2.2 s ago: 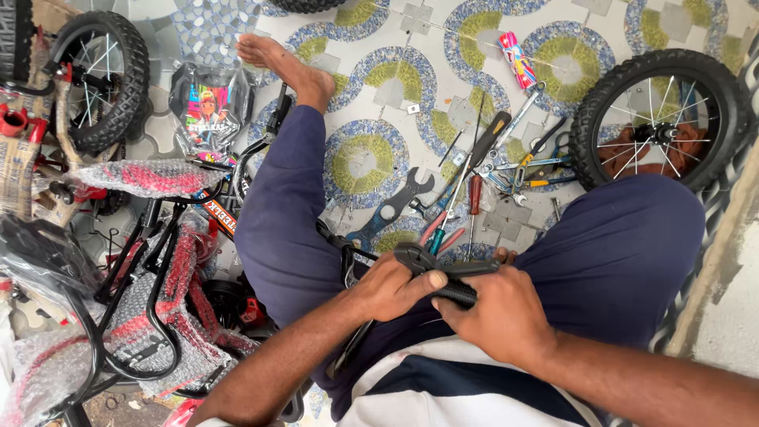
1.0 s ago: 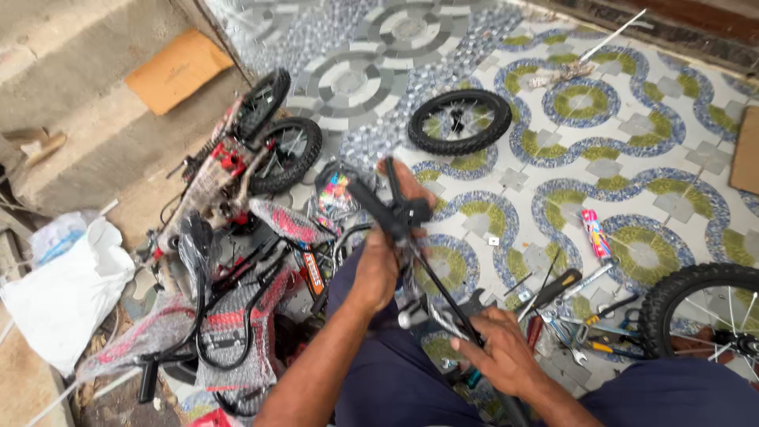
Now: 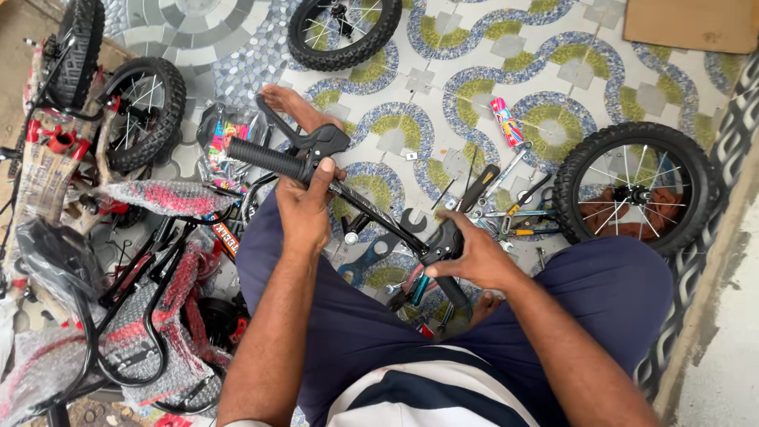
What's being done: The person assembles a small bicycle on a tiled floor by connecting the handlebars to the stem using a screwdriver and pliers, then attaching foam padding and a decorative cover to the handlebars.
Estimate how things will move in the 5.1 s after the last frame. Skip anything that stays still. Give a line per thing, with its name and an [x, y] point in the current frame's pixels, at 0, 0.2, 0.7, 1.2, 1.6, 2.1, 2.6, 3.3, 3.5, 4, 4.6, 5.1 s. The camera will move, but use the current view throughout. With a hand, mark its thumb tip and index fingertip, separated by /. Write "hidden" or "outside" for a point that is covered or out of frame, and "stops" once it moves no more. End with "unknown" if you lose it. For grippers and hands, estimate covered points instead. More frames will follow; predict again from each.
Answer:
black handlebar with brake levers: [377, 219] [377, 219] [388, 223] [381, 208] [383, 200] [394, 213] [394, 219] [393, 222] [394, 224] stops
long screwdriver with green handle: [427, 270] [427, 270] [427, 270] [427, 270] [405, 168] [456, 195] [419, 182] [418, 192] [416, 195] [423, 201] [410, 210] [421, 218]
pliers with red handles: [410, 285] [410, 285] [410, 285] [410, 285] [421, 277] [418, 248] stops
left hand: [328, 163]/[327, 154] [329, 165]/[324, 157] [344, 174]/[344, 162] [349, 179]/[328, 170] [365, 176]/[341, 169] [369, 183]/[350, 177] [372, 190]/[353, 184] [380, 197]/[358, 189] [381, 199]/[359, 191] [383, 203]/[360, 194] stops
right hand: [431, 272]/[442, 215] [424, 276]/[440, 225] [431, 270]/[446, 225] [436, 294]/[437, 276] [447, 281]/[449, 271] [520, 327]/[527, 283] [497, 290]/[474, 247] [499, 286]/[492, 260] [492, 294]/[491, 263] [502, 299]/[508, 265] [503, 322]/[490, 287] [496, 323]/[486, 280]

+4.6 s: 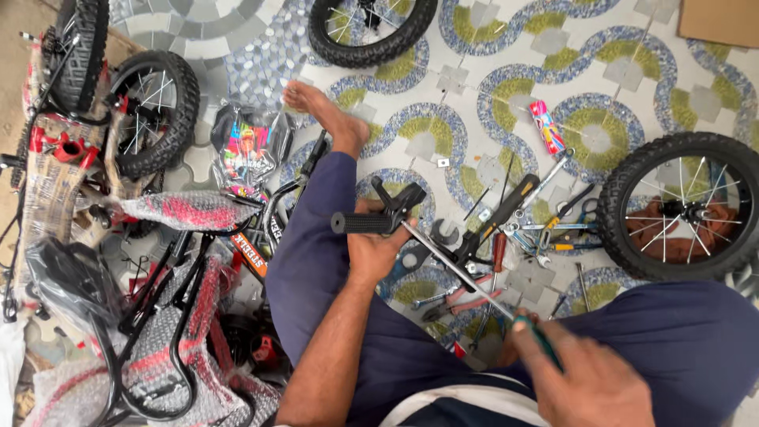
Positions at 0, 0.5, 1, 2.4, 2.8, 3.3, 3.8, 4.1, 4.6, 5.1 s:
black handlebar with brake levers: [425, 246] [424, 245] [431, 249] [421, 246] [426, 240] [429, 242] [422, 245] [419, 253] [429, 237] [465, 98]
long screwdriver with green handle: [492, 300] [497, 304] [510, 290] [499, 301] [505, 292] [500, 285] [494, 290] [494, 288] [515, 267] [561, 173]
left hand: [412, 221]/[388, 211] [412, 222]/[386, 207] [403, 222]/[381, 207] [417, 222]/[401, 204] [405, 211]/[381, 194] [403, 210]/[380, 192] [408, 214]/[383, 203] [408, 217]/[392, 203] [425, 202]/[416, 184] [421, 67]/[409, 63]
right hand: [542, 357]/[529, 319] [538, 362]/[528, 314] [559, 356]/[540, 305] [533, 341]/[531, 307] [546, 344]/[537, 304] [555, 344]/[529, 300] [547, 357]/[517, 308] [530, 334]/[533, 299] [547, 294]/[543, 270] [545, 214]/[554, 174]

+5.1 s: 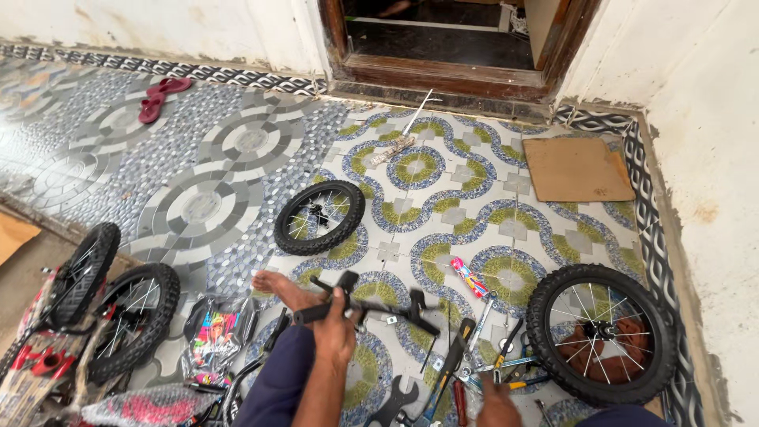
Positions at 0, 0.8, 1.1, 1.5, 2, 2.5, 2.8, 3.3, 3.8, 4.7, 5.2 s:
black handlebar with brake levers: [379, 310] [357, 271] [359, 289] stops
colourful cartoon pad cover: [470, 278] [470, 278] [470, 278] [470, 278] [470, 278] [470, 278] [473, 280] [437, 346] [390, 374] [390, 390] [394, 389]
small spoked wheel with black tyre: [601, 332] [601, 332] [601, 332] [601, 332] [620, 362] [577, 311] [567, 308] stops
flat black and blue wrench: [389, 409] [389, 409] [389, 409] [389, 409] [415, 417] [409, 377] [399, 367] hidden hidden [358, 363] [358, 363]
left hand: [337, 294]/[331, 290] [304, 281]/[309, 289] [314, 297]/[282, 308] [394, 419]/[353, 386] outside/[389, 425] [424, 418]/[397, 390] [410, 420]/[396, 408] [422, 342]/[422, 322] [395, 386]/[373, 352] [391, 390]/[378, 370] [394, 383]/[380, 360]
right hand: [481, 403]/[475, 360] outside/[436, 410] outside [602, 360]/[610, 353] [581, 391]/[645, 393] [505, 318]/[515, 298] [476, 307]/[471, 291] [460, 368]/[446, 343] [397, 403]/[400, 357] [406, 388]/[401, 375] [412, 376]/[411, 367]

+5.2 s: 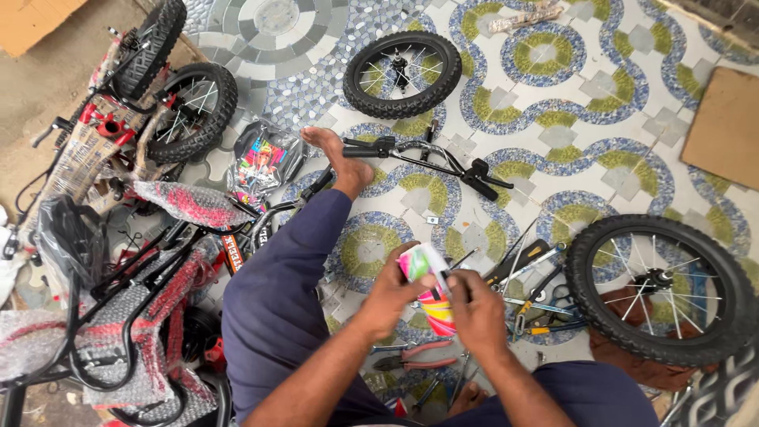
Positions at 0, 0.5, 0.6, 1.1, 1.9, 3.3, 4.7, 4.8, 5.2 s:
black handlebar with brake levers: [425, 159] [425, 159] [425, 159] [440, 165] [406, 346] [405, 341] [408, 345] stops
white foam tube: [436, 275] [454, 293] [472, 279] [479, 291] [437, 327] [385, 356] [399, 352] stops
left hand: [433, 281]/[427, 252] [425, 261]/[441, 254] [420, 266]/[419, 269] [446, 178]/[444, 172] [392, 335]/[393, 316] [367, 370]/[352, 350] [383, 369]/[386, 325] stops
right hand: [453, 283]/[455, 272] [454, 299]/[462, 288] [463, 291]/[478, 279] [479, 304]/[492, 284] [458, 347]/[473, 326] [425, 374]/[431, 358] [421, 366]/[425, 340] [424, 366]/[421, 340] [437, 352]/[425, 335]

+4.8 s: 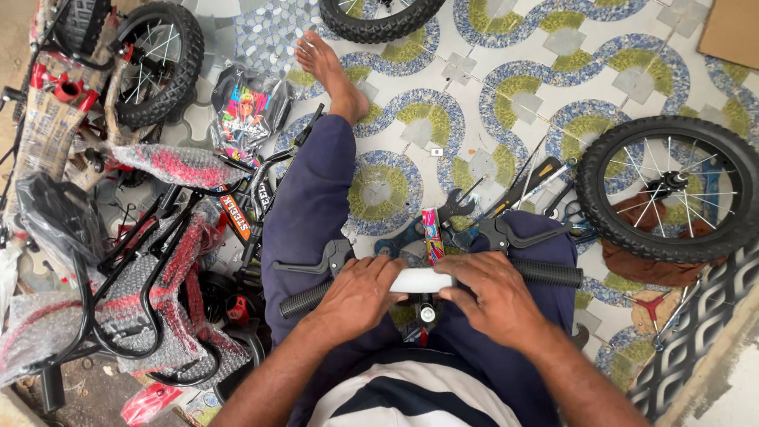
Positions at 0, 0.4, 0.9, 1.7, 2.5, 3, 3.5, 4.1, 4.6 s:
black handlebar with brake levers: [427, 273] [428, 273] [436, 274] [425, 289] [414, 284] [414, 284] [417, 278] [412, 286] [412, 286]
white foam tube: [417, 281] [418, 279] [432, 275] [427, 287] [417, 288] [412, 282] [416, 278] [410, 284] hidden
colourful cartoon pad cover: [433, 235] [433, 235] [433, 235] [435, 242] [531, 268] [540, 244] [612, 244] [559, 240] [439, 265]
left hand: [402, 299]/[401, 261] [405, 294]/[400, 260] [419, 289]/[420, 253] [417, 306]/[412, 268] [415, 317]/[400, 252] [395, 290]/[388, 258] [408, 308]/[403, 255] [383, 308]/[381, 254] [409, 272]/[430, 240]
right hand: [445, 289]/[438, 265] [454, 274]/[440, 260] [496, 265]/[486, 244] [572, 208]/[581, 202] [552, 291]/[556, 277] [544, 289]/[550, 242] [601, 282]/[629, 243] [563, 283]/[575, 239] [441, 300]/[437, 282]

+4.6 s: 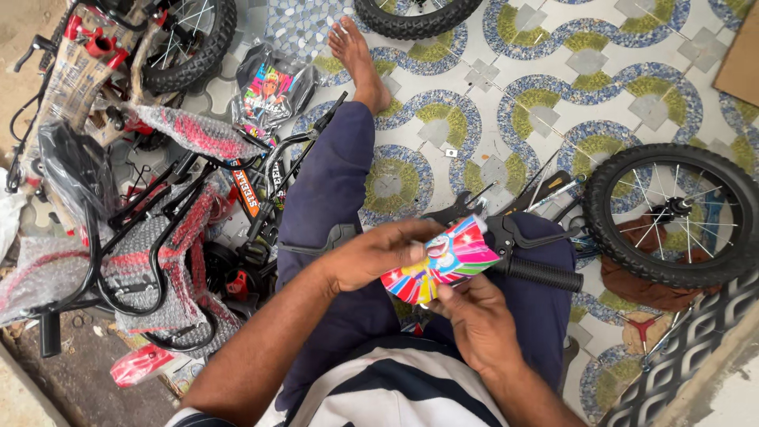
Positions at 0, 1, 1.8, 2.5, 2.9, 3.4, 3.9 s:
white foam tube: hidden hidden [414, 279] [430, 275] [430, 268] [425, 265] [426, 254]
colourful cartoon pad cover: [441, 261] [421, 263] [414, 278] [428, 269] [443, 254] [424, 264] [424, 257]
left hand: [424, 252]/[444, 227] [410, 308]/[380, 245] [412, 305]/[414, 298] [403, 280]/[416, 222] [423, 271]/[428, 248] [420, 259]/[429, 240] [416, 248]/[418, 240]
right hand: [448, 286]/[445, 269] [459, 228]/[453, 219] [416, 292]/[411, 248] [435, 250]/[442, 255] [437, 303]/[428, 284] [437, 275]/[438, 266] [429, 280]/[426, 257]

